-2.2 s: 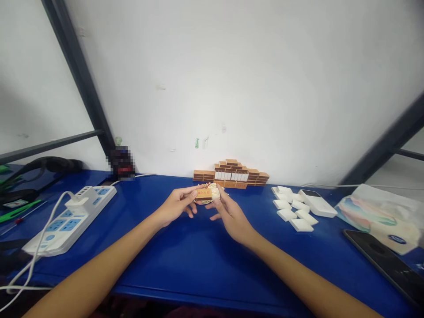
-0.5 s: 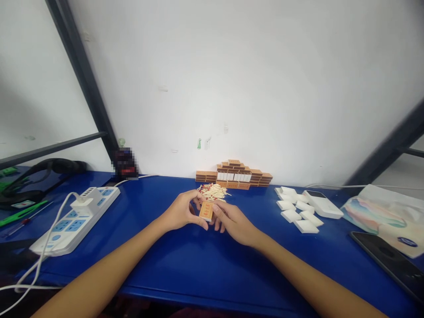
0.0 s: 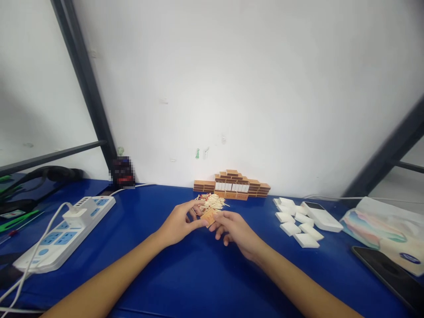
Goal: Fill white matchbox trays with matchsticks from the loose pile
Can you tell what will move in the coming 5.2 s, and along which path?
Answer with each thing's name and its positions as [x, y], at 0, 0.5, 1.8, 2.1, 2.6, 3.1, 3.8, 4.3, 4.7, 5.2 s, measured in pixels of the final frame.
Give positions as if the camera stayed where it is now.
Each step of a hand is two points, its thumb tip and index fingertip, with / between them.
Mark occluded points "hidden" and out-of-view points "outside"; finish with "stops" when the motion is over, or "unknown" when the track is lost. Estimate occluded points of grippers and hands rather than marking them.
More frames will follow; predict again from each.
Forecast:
orange matchbox sleeve: [209, 216] [214, 207] [210, 180] stops
white matchbox tray: [286, 217] [286, 217] [286, 217] [286, 217] [286, 217] [254, 221] [215, 225] stops
red-tipped matchstick: hidden hidden hidden hidden hidden hidden hidden hidden [223, 214] [216, 227]
left hand: [209, 226]/[206, 204] [213, 216]/[211, 203] [208, 180]/[206, 180] [208, 196]/[205, 198] [194, 199]/[191, 202] [200, 208]/[196, 209] [216, 238]/[210, 222] [213, 234]/[206, 227] stops
right hand: [212, 214]/[212, 221] [218, 208]/[214, 213] [220, 211]/[222, 216] [253, 204]/[255, 206] [282, 208]/[293, 213] [264, 210]/[266, 212] [224, 211]/[224, 213] [223, 213]/[226, 215] [227, 215]/[230, 218] [221, 227]/[223, 229]

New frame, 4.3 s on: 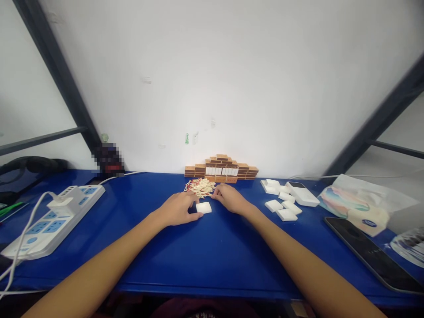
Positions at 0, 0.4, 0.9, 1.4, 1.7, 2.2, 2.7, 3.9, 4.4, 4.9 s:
red-tipped matchstick: hidden [211, 196] [205, 209] hidden hidden hidden hidden hidden hidden hidden
red-tipped matchstick: hidden hidden hidden hidden hidden hidden [215, 196] [206, 209] [206, 209] hidden
right hand: [212, 195]/[216, 197] [215, 196]/[218, 200] [209, 208]/[211, 210] [210, 209]/[211, 210] [210, 200]/[212, 203] [210, 196]/[214, 198] [221, 196]/[223, 199] [211, 209]/[213, 212] [210, 208]/[212, 211] [207, 207]/[209, 210]

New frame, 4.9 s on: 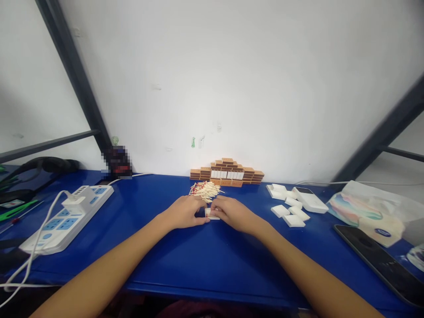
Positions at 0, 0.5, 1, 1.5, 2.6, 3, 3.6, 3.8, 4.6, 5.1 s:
red-tipped matchstick: hidden [220, 203] [221, 203] [218, 202] [214, 204] [212, 211] [210, 211] hidden hidden hidden
right hand: [213, 210]/[214, 214] [226, 202]/[225, 200] [228, 200]/[225, 202] [225, 200]/[225, 203] [220, 203]/[221, 205] [219, 209]/[218, 213] [215, 209]/[216, 212] [220, 199]/[221, 204] [218, 204]/[220, 207] [225, 193]/[227, 196]

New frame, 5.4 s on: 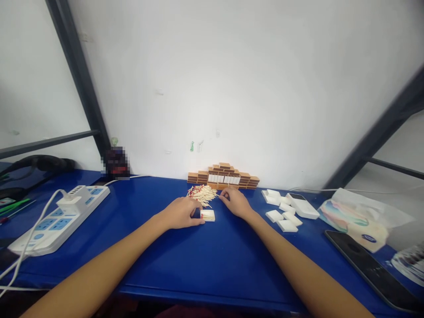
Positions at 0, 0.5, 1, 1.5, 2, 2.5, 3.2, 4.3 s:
right hand: [221, 196]/[223, 197] [218, 203]/[218, 206] [210, 199]/[215, 203] [210, 205]/[214, 206] [215, 206]/[216, 209] [209, 198]/[202, 199] [216, 201]/[216, 203] [205, 204]/[203, 202]

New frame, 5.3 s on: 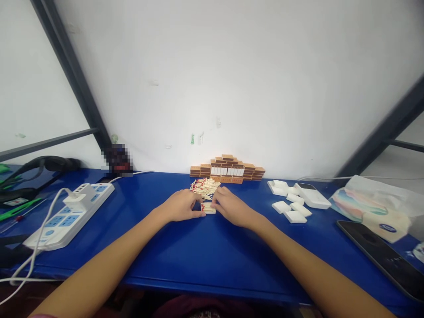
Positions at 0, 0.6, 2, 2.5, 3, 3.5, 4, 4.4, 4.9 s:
right hand: [212, 204]/[214, 207] [207, 197]/[210, 199] [210, 208]/[212, 210] [213, 202]/[215, 204] [217, 201]/[220, 200] [219, 200]/[222, 201] stops

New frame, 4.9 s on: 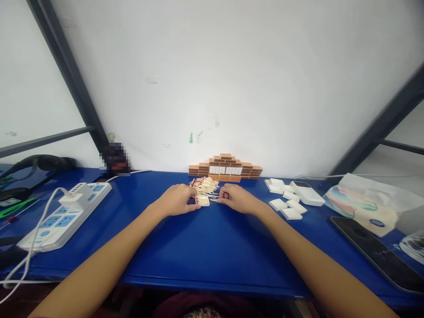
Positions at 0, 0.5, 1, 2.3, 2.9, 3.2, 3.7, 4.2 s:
white matchbox tray: [203, 201] [203, 201] [204, 202] [204, 202] [204, 202] [205, 203] [207, 206] [209, 208]
left hand: [201, 207]/[195, 201] [201, 207]/[195, 201] [200, 208]/[195, 201] [201, 208]/[195, 203] [201, 208]/[195, 203] [201, 208]/[196, 202] [204, 211]/[199, 205] [206, 215]/[201, 209]

